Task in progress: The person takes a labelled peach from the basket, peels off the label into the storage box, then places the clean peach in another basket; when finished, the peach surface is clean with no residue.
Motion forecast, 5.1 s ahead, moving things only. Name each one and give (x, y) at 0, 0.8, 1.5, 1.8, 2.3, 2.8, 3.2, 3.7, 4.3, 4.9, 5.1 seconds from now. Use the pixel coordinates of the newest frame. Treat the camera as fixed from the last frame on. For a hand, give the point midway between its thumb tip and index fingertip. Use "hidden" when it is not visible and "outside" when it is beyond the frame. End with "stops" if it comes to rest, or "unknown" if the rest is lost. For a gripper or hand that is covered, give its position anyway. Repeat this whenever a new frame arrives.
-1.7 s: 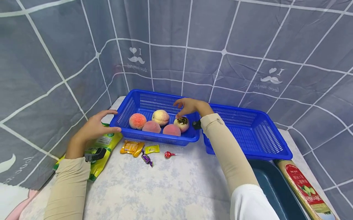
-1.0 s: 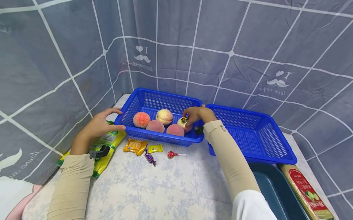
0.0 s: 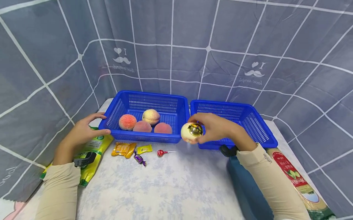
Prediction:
small yellow-pink peach: (191, 133) (193, 166) stops
black and gold sticker label: (195, 130) (194, 164) (197, 165) (197, 166) (197, 165) (196, 166) (196, 167) (229, 164) (240, 168) stops
left hand: (107, 125) (106, 123) (179, 160) (193, 166) stops
right hand: (189, 134) (190, 167) (195, 160) (197, 162) (199, 163) (199, 164) (200, 165) (232, 161) (242, 165) (239, 167) (240, 167)

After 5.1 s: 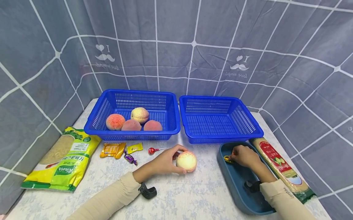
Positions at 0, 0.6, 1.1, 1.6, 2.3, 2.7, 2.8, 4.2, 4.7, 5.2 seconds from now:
small yellow-pink peach: (186, 161) (186, 160) (199, 105) (203, 101) (193, 112) (191, 115) stops
large pink peach: (153, 126) (153, 126) (153, 126) (153, 126) (153, 126) (153, 126) (153, 126) (153, 126) (147, 126) (148, 115)
left hand: (186, 163) (186, 161) (197, 106) (202, 101) (196, 103) (177, 105) (167, 106) (88, 130) stops
right hand: (230, 159) (253, 127) (255, 130) (256, 130) (256, 130) (255, 130) (255, 130) (147, 126) (147, 128) (152, 113)

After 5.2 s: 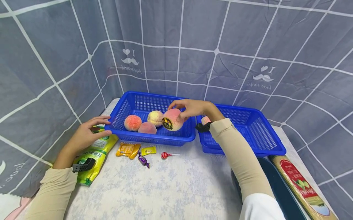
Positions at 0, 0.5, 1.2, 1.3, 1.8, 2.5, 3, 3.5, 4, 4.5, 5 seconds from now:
large pink peach: (173, 120) (203, 164) (206, 179) (207, 177) (208, 172) (205, 168) (202, 170) stops
black and gold sticker label: (168, 123) (197, 171) (200, 184) (202, 182) (210, 173) (206, 168) (203, 169) (204, 169) (204, 170) (242, 165) (253, 176)
left hand: (109, 128) (110, 127) (110, 127) (109, 127) (152, 148) (200, 169) stops
right hand: (171, 117) (199, 160) (203, 173) (205, 171) (209, 167) (207, 164) (204, 166) (206, 166) (208, 169) (246, 162) (255, 173)

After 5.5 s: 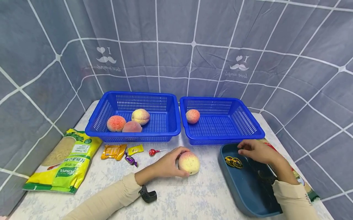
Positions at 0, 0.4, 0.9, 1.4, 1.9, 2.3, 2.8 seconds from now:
large pink peach: (189, 163) (189, 163) (195, 147) (216, 99) (213, 109) (212, 115) (206, 124)
left hand: (188, 164) (188, 164) (193, 148) (215, 98) (213, 108) (210, 114) (212, 106)
right hand: (237, 151) (249, 123) (255, 128) stops

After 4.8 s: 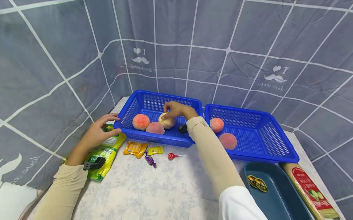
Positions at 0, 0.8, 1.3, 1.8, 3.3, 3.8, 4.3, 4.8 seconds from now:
pale yellow peach: (167, 120) (170, 119) (195, 131) (207, 179) (212, 181) stops
black and gold sticker label: hidden (170, 112) (195, 125) (205, 172) (215, 177) (224, 173) (266, 181) (264, 185)
left hand: (118, 125) (118, 125) (119, 125) (119, 124) (213, 182) stops
right hand: (162, 117) (169, 118) (193, 132) (205, 180) (218, 174) (228, 169) (268, 178) (267, 184)

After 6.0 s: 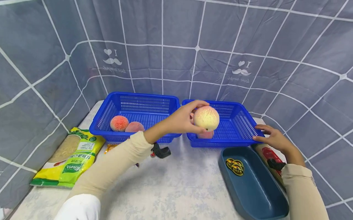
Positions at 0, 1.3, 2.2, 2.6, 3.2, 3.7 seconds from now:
pale yellow peach: (206, 119) (210, 116) (230, 120) stops
left hand: (207, 120) (209, 115) (180, 109) (108, 118) (95, 129) (94, 130)
right hand: (254, 133) (256, 133) (256, 132) (230, 116) (152, 109) (132, 125)

